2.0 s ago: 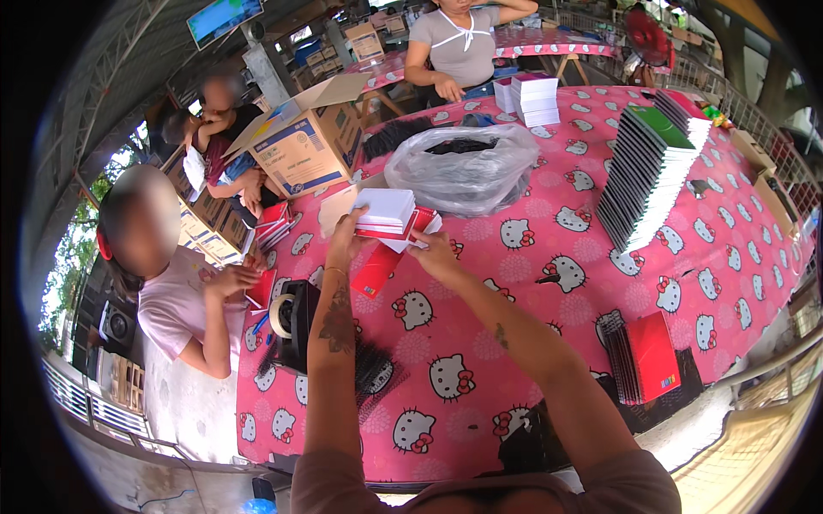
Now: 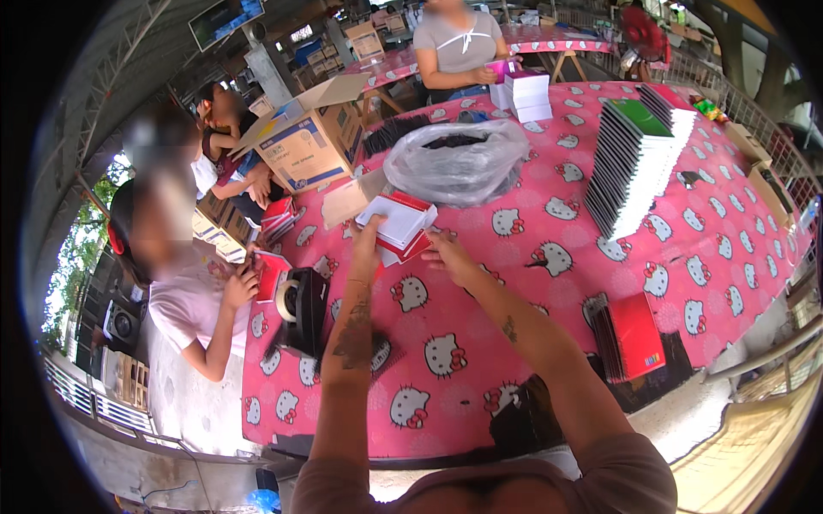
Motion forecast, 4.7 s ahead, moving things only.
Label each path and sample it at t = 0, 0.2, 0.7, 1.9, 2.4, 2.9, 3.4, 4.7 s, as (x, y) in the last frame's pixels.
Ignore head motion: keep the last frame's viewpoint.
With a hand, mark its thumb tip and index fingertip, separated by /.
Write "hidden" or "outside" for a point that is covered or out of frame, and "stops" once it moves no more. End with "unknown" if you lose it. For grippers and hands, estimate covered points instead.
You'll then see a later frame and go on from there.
stack of unbound pages with red covers: (397, 225) (439, 285) (496, 341) (497, 313) stops
red cover sheet: (379, 254) (379, 254) (379, 254) (379, 254) (373, 247) (409, 286) (488, 418) hidden
small red notebook: hidden hidden hidden hidden (487, 324) (499, 363) (494, 418) (524, 399)
left hand: (386, 215)/(367, 207) (432, 281)/(420, 206) (471, 359)/(483, 293) (480, 309)/(472, 289) (370, 249)/(345, 237) (399, 281)/(396, 258) (488, 379)/(483, 359) (403, 347)/(400, 339)
right hand: (431, 224)/(434, 232) (465, 287)/(495, 239) (506, 355)/(517, 292) (512, 306)/(523, 285) (513, 343)/(498, 330) (542, 356)/(533, 350) (525, 405)/(514, 401) (536, 397)/(539, 389)

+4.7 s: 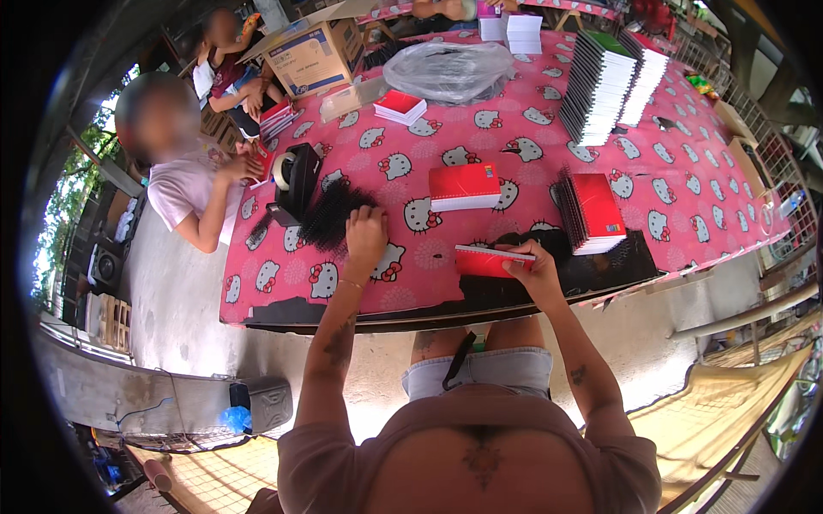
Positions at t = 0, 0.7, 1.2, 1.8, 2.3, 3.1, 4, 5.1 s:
small red notebook: (492, 262) (488, 263) (488, 268) (489, 273) (497, 279) (490, 277) (495, 282) (502, 274)
black spiral coil: hidden (425, 258) (424, 255) (430, 252) (430, 258) (430, 253) (452, 275) (456, 261)
left hand: (384, 217)/(382, 209) (441, 256)/(443, 246) (449, 264)/(447, 253) (458, 258)/(453, 231) (453, 261)/(453, 258) (474, 269)/(450, 220) (496, 318)/(475, 274) (502, 309)/(498, 269)
right hand: (503, 261)/(507, 253) (500, 269)/(494, 254) (499, 275)/(491, 262) (504, 276)/(499, 261) stops

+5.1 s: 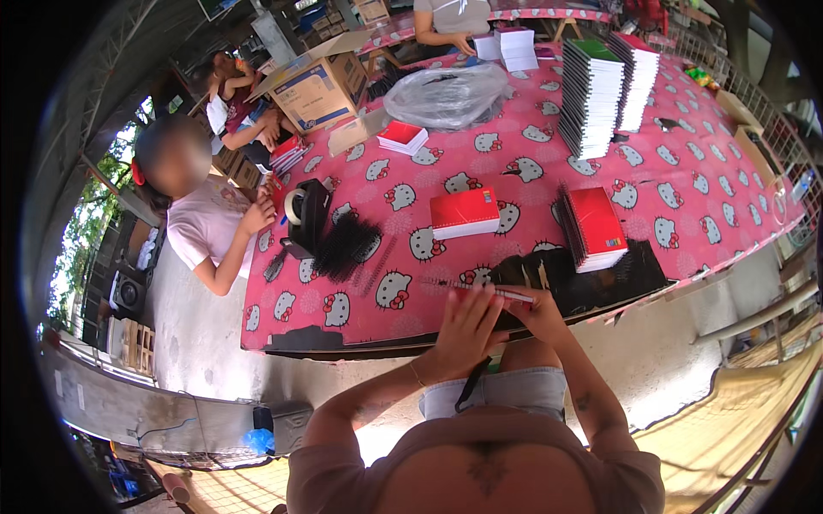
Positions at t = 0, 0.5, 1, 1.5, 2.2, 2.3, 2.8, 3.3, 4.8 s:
small red notebook: (504, 297) (511, 301) (508, 301) (510, 303) (507, 303) (507, 304) (511, 306) (509, 310) (517, 285)
black spiral coil: (457, 288) (454, 290) (463, 292) (465, 294) (469, 296) (468, 299) (475, 297) (474, 296) (482, 279)
left hand: (505, 331)/(498, 293) (503, 306)/(505, 291) (507, 308)/(502, 297) (513, 327)/(503, 281) (510, 313)/(507, 286) (515, 311)/(509, 279) (505, 308)/(506, 297) (507, 310)/(506, 298) (501, 288)/(511, 265)
right hand: (507, 304)/(499, 287) (500, 307)/(499, 296) (500, 308)/(501, 298) (501, 312)/(498, 297) (498, 313)/(497, 299) (497, 312)/(496, 298) (514, 311)/(517, 296) (528, 309)/(526, 304) (518, 295)/(525, 257)

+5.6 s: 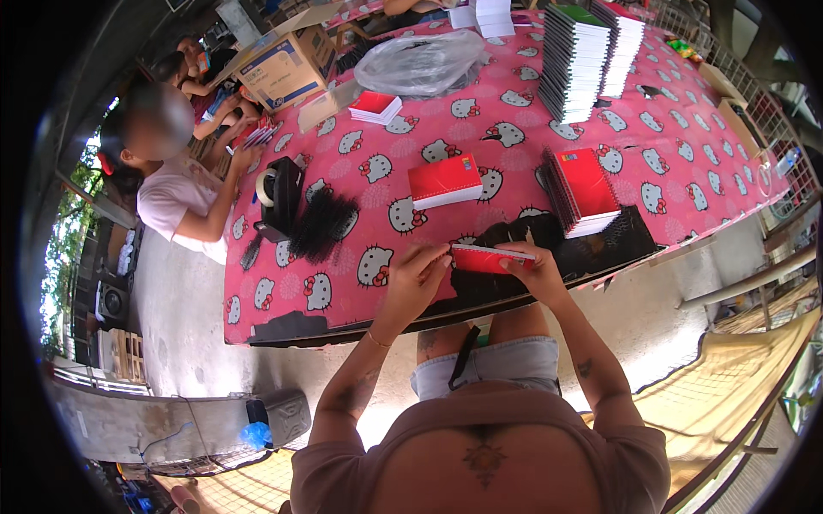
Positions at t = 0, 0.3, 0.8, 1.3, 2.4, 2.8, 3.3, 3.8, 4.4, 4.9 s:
black spiral coil: (431, 257) (430, 252) (434, 249) (450, 240) (461, 258) (457, 266) (447, 260) (447, 256) (449, 255) (458, 247)
left hand: (445, 259)/(446, 245) (446, 254)/(445, 239) (460, 257)/(457, 236) (488, 295)/(470, 247) (492, 272)/(491, 256) (492, 282)/(487, 259) (476, 275)/(473, 258) (475, 263)/(473, 254) (478, 271)/(485, 254) (500, 280)/(478, 229)
right hand: (501, 263)/(498, 249) (502, 266)/(496, 252) (501, 271)/(494, 254) (507, 266)/(501, 247) (502, 277)/(494, 260) (500, 280)/(491, 264) (498, 277)/(490, 262) (499, 275)/(491, 260) stops

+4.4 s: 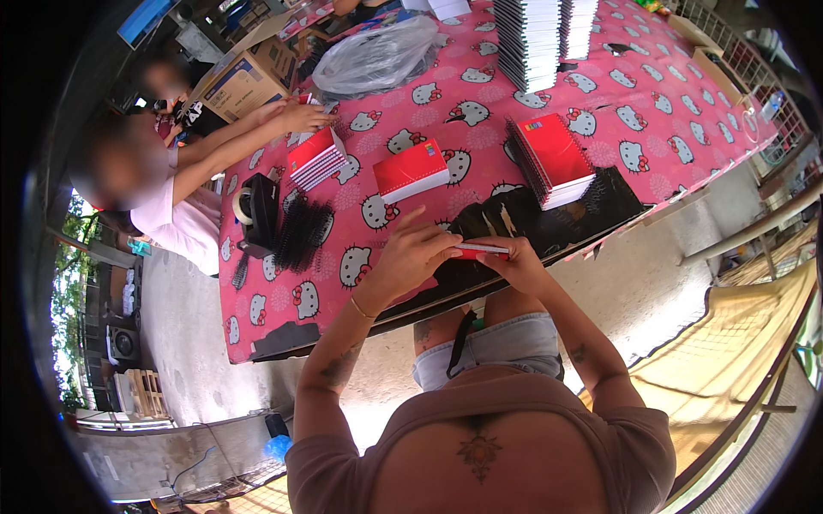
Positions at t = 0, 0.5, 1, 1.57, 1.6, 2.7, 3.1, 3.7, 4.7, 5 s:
small red notebook: (473, 251) (479, 244) (482, 254) (487, 248) (489, 248) (478, 254) (467, 251) (470, 253) (488, 212) (545, 155)
black spiral coil: (424, 244) (433, 234) (441, 235) (448, 239) (452, 240) (437, 247) (439, 233) (449, 247) (482, 209) (541, 153)
left hand: (455, 256)/(460, 238) (480, 262)/(451, 213) (490, 267)/(454, 212) (501, 275)/(477, 226) (501, 267)/(477, 218) (466, 256)/(463, 244) (497, 291)/(476, 244) (497, 278)/(479, 233) (478, 233)/(478, 214) (552, 172)/(547, 144)
right hand: (480, 256)/(468, 241) (483, 252)/(472, 236) (480, 254)/(471, 238) (484, 258)/(476, 237) (484, 257)/(476, 237) (485, 253)/(477, 236) (486, 262)/(480, 246) (483, 262)/(477, 244) (510, 231)/(520, 205) (565, 199)/(557, 150)

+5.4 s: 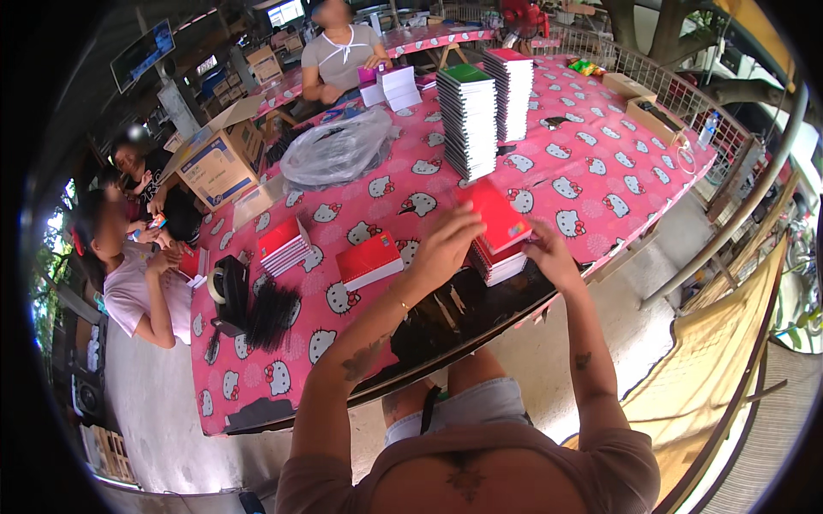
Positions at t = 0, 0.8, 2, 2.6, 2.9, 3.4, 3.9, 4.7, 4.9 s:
small red notebook: (495, 215) (492, 231) stops
black spiral coil: (473, 224) (472, 240) stops
stack of red spiral notebooks: (284, 245) (281, 251) (260, 219) (244, 237) (246, 243) (262, 254) (464, 317) stops
left hand: (469, 235)/(479, 224) (260, 230)/(248, 236) (258, 219)/(250, 197) (238, 235)/(229, 224) (237, 238)/(235, 229) (242, 263)/(257, 248) (442, 347)/(453, 316) (400, 304)/(400, 279) (428, 317)/(429, 292)
right hand: (529, 242)/(520, 221) (324, 230)/(323, 235) (281, 217)/(276, 221) (269, 282)/(275, 276) (268, 286)/(274, 281) (332, 250)/(318, 249) (449, 351)/(495, 297) (452, 344)/(493, 301) (451, 343)/(492, 300)

